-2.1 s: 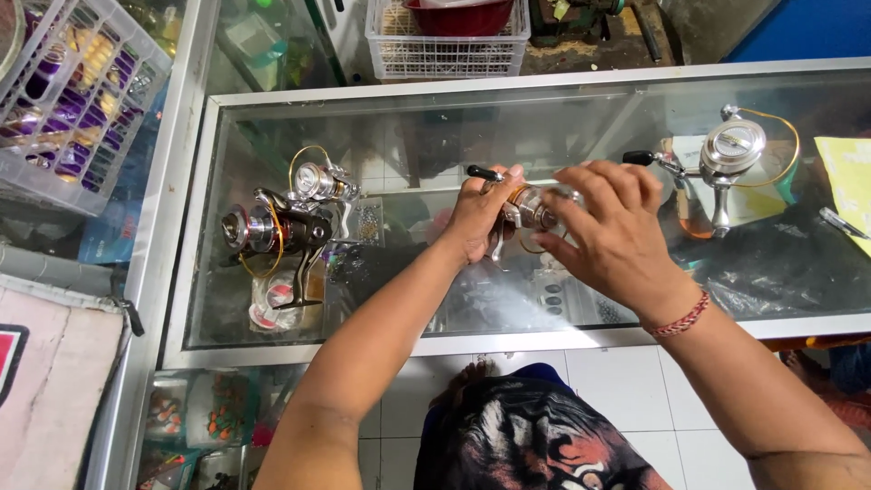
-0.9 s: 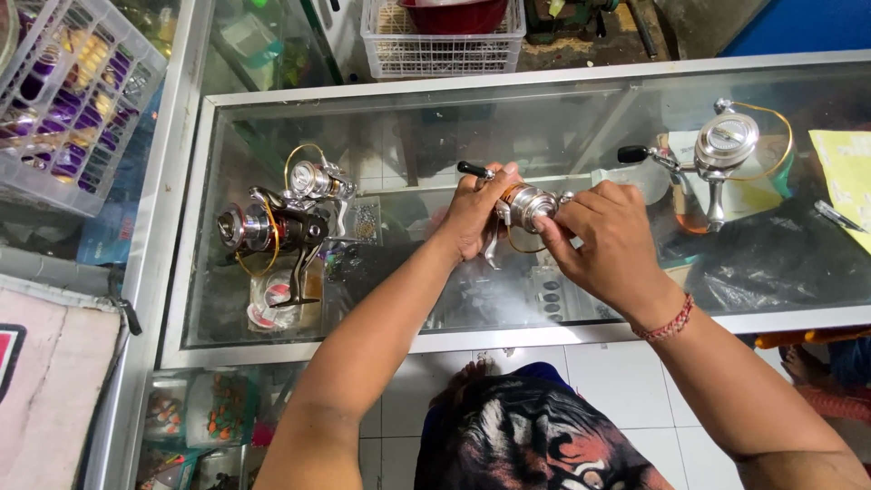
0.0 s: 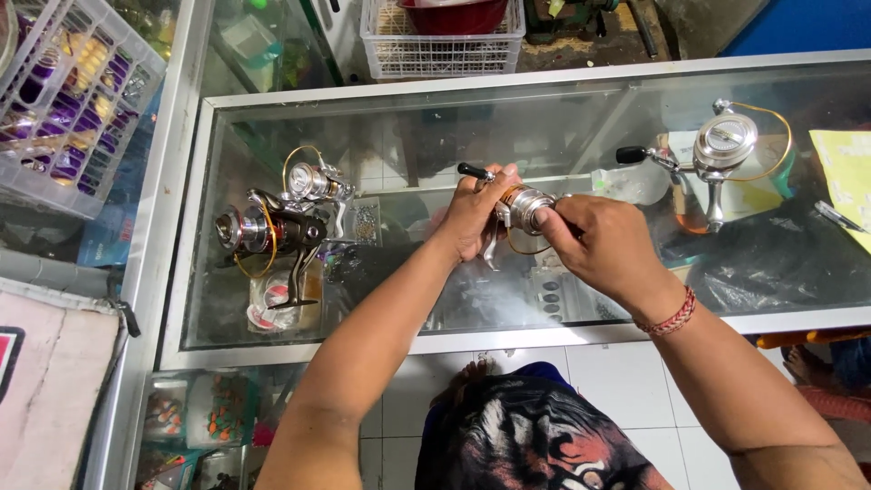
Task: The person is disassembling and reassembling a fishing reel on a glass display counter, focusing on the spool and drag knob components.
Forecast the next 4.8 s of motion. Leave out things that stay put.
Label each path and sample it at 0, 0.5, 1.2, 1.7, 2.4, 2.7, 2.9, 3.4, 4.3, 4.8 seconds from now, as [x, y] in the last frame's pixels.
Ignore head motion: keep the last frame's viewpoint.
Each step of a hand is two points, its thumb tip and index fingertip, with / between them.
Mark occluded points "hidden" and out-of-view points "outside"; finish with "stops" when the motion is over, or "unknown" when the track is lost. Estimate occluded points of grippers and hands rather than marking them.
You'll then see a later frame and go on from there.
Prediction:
silver spinning reel with gold bail: [520, 208] [516, 209] [511, 206] [506, 211] [517, 211] [577, 209] [583, 218] [571, 236] [576, 231] [592, 237]
left hand: [517, 165]/[522, 183] [516, 162]/[524, 182] [516, 167]/[524, 185] [514, 169]/[524, 184] [486, 164]/[527, 182] [543, 219]/[543, 178] [525, 236]/[503, 185] [476, 226]/[470, 216] [505, 247]/[503, 236] [510, 288]/[507, 290]
right hand: [543, 215]/[561, 228] [550, 221]/[533, 220] [531, 229]/[526, 214] [514, 243]/[505, 207] [496, 309]/[498, 283] [544, 274]/[566, 311] [565, 273]/[579, 311] [556, 285]/[578, 320] [552, 283]/[573, 318] [564, 283]/[580, 320]

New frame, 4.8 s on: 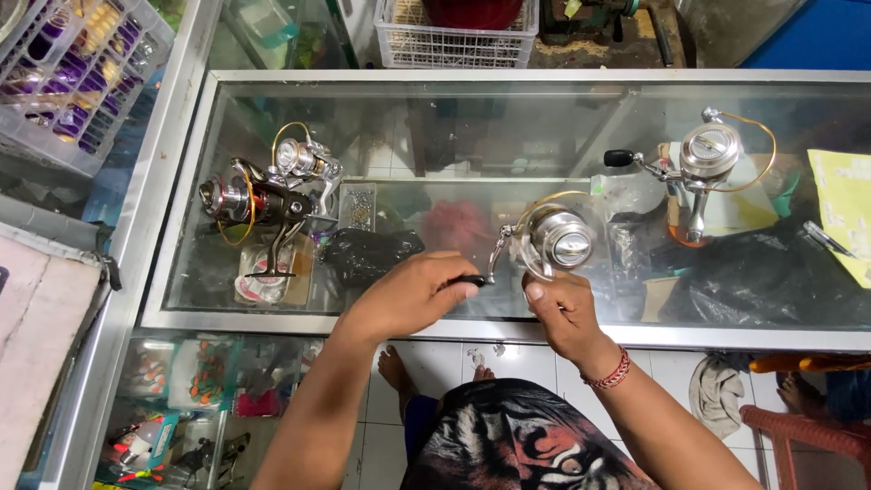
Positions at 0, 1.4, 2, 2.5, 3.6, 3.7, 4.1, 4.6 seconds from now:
left hand: [472, 281]/[471, 283] [469, 231]/[474, 221] [453, 223]/[460, 214] [463, 229]/[459, 220] [492, 272]/[499, 271] [483, 233]/[491, 228] [484, 255]/[488, 256] [473, 231]/[484, 221]

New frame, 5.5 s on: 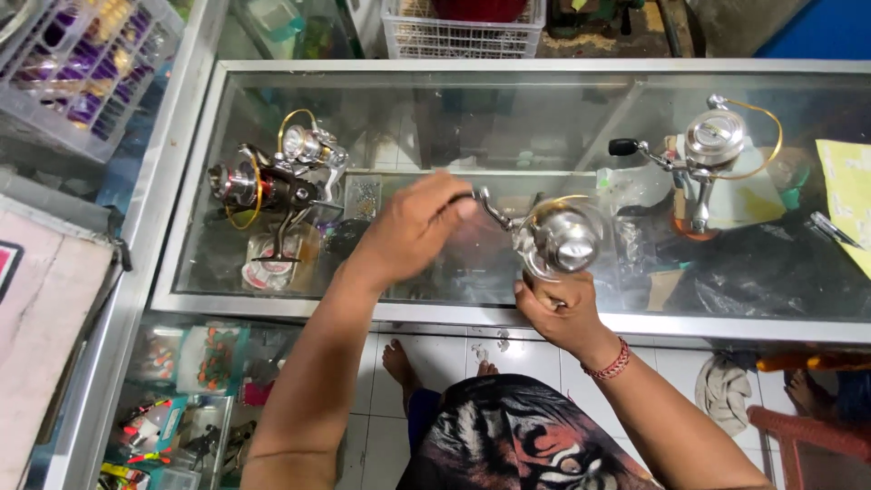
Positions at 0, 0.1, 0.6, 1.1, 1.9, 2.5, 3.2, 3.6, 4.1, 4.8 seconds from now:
silver spinning reel with gold bail: [561, 240] [561, 240] [564, 241] [591, 225] [590, 221] [576, 228] [561, 238] [579, 226] [560, 235] [571, 229]
left hand: [475, 217]/[480, 207] [468, 209]/[463, 198] [469, 217]/[463, 201] [515, 245]/[514, 251] [502, 259]/[498, 270] [481, 262]/[480, 258] [470, 200]/[476, 188] [495, 267]/[494, 274] [466, 201]/[468, 194] [490, 227]/[494, 226]

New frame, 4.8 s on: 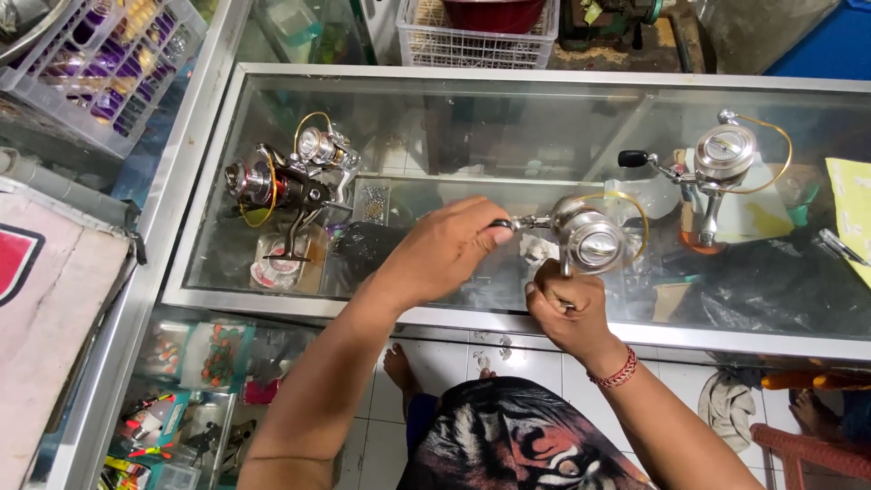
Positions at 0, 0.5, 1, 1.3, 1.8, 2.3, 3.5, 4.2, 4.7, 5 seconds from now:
silver spinning reel with gold bail: [585, 235] [566, 234] [561, 243] [583, 237] [574, 247] [571, 253] [597, 238] [600, 240] [580, 234] [561, 249]
left hand: [506, 230]/[509, 230] [497, 280]/[497, 286] [481, 212]/[480, 214] [503, 278]/[499, 283] [492, 211]/[486, 202] [427, 176]/[445, 137] [510, 267]/[508, 257] [476, 281]/[478, 284] [501, 256]/[491, 218] [463, 214]/[466, 192]

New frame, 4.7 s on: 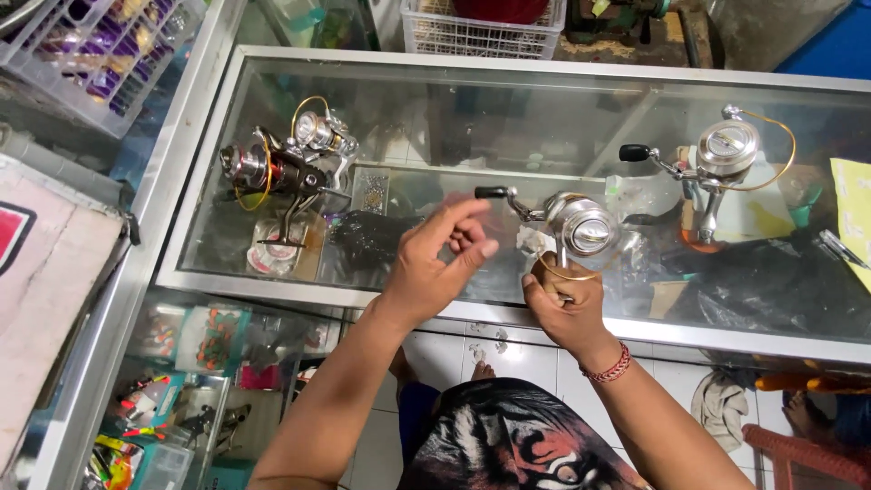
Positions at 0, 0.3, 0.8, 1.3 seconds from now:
silver spinning reel with gold bail: [577, 227] [557, 242] [564, 199] [507, 217]
left hand: [496, 247]/[487, 209] [458, 203]/[462, 181] [470, 249]/[476, 241] [495, 262]/[517, 170]
right hand: [518, 275]/[553, 312] [515, 288]/[554, 324] [514, 250]/[554, 287] [483, 276]/[528, 302]

